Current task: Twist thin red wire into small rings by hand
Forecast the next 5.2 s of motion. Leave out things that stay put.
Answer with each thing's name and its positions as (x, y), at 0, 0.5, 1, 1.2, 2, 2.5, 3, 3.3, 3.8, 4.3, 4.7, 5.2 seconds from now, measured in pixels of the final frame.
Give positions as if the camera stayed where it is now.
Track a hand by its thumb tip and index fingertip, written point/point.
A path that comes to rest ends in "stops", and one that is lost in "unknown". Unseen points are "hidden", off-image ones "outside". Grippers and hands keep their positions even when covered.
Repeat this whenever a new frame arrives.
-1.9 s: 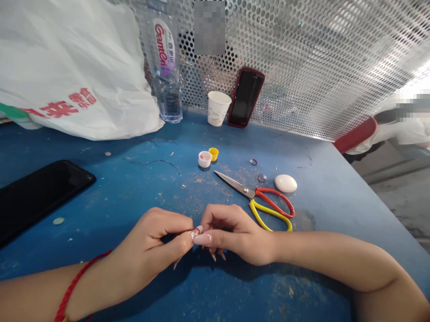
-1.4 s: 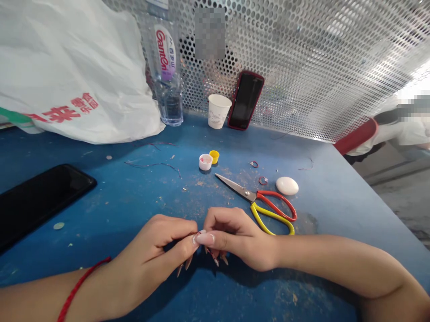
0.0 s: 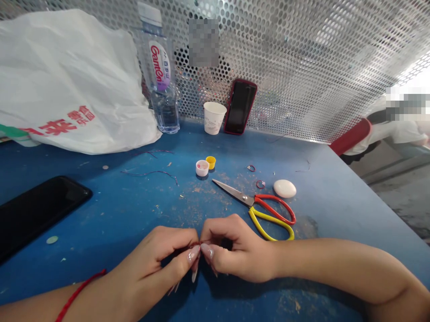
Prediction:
thin red wire piece: (200, 243) (199, 247) (199, 247) (200, 250) (200, 251) (199, 247) (198, 235) (198, 234) (198, 240) hidden hidden hidden
left hand: (201, 246)/(185, 277) (196, 249)/(178, 278) (198, 252)/(182, 280) (200, 253)/(181, 281) (196, 252)/(175, 279) (197, 251)/(181, 278) (198, 236)/(182, 269) (198, 236)/(184, 269) (196, 244)/(186, 274) (202, 249)/(186, 279) (200, 251)/(178, 285) (198, 246)/(178, 287)
right hand: (186, 265)/(211, 257) (187, 271)/(212, 258) (193, 266)/(208, 254) (196, 265)/(209, 256) (189, 280)/(206, 263) (188, 269)/(205, 260) (195, 241)/(203, 246) (193, 242)/(203, 247) (192, 248)/(208, 254) (189, 265)/(207, 248) (184, 281)/(206, 249) (194, 241)/(205, 254)

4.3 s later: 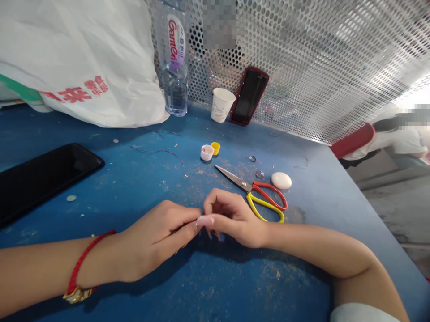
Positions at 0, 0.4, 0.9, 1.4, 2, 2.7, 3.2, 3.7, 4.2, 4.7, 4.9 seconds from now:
left hand: (204, 219)/(188, 242) (202, 221)/(181, 245) (201, 216)/(182, 246) (201, 219)/(186, 248) (200, 220)/(187, 251) (203, 225)/(193, 249) (204, 227)/(193, 250) (204, 226)/(193, 249) (205, 227)/(194, 250) (204, 228)/(198, 249) (202, 227)/(198, 248)
right hand: (196, 225)/(209, 219) (191, 237)/(208, 220) (200, 209)/(207, 223) (195, 223)/(205, 225) (192, 229)/(206, 227) stops

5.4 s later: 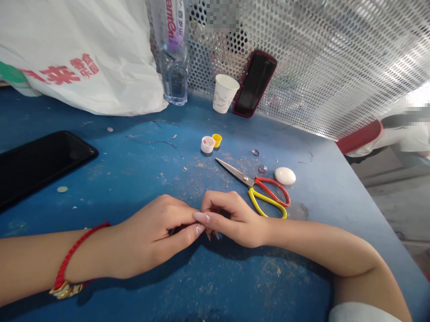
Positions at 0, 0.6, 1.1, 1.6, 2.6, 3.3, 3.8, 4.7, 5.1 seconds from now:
left hand: (202, 224)/(195, 247) (202, 223)/(203, 244) (202, 224)/(203, 245) (201, 223)/(203, 245) (202, 224)/(203, 245) (201, 223)/(203, 245) (201, 224)/(200, 246) (202, 224)/(199, 245) (202, 222)/(184, 248)

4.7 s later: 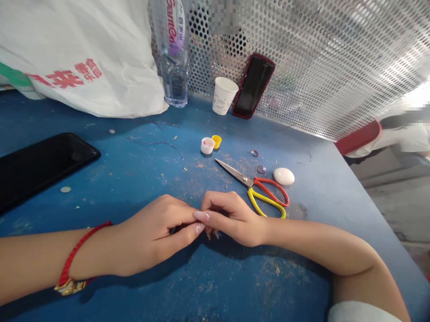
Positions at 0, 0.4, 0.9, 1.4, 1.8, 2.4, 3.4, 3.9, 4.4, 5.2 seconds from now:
left hand: (202, 224)/(199, 244) (202, 221)/(185, 247) (199, 213)/(190, 240) (196, 207)/(182, 237) (197, 208)/(182, 236) (198, 211)/(187, 236) (199, 214)/(191, 235) stops
right hand: (189, 222)/(208, 224) (190, 217)/(206, 223) (193, 212)/(204, 219) (191, 212)/(201, 216) (191, 212)/(204, 212) (191, 215)/(207, 212) (191, 219)/(206, 215) stops

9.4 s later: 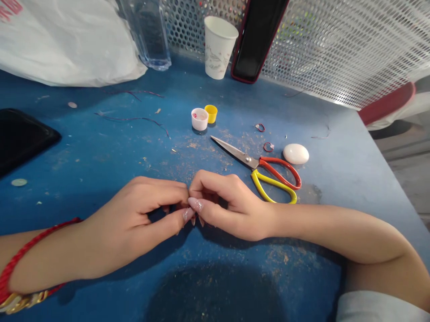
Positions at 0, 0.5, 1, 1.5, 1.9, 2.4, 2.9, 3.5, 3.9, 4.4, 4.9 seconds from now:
left hand: (191, 203)/(176, 231) (190, 204)/(175, 233) (190, 206)/(174, 233) (193, 206)/(175, 230) (194, 207)/(179, 228) (197, 206)/(185, 229) (179, 207)/(183, 224) (194, 206)/(184, 230) (193, 207)/(179, 229) (193, 202)/(185, 225) (192, 199)/(186, 224)
right hand: (179, 218)/(200, 208) (187, 210)/(202, 208) (188, 209)/(203, 207) (188, 208)/(203, 209) (189, 208)/(203, 207) (186, 208)/(204, 207) (186, 210)/(205, 206) (185, 213)/(203, 207) (179, 212)/(199, 206) (178, 194)/(200, 193) (173, 214)/(199, 202)

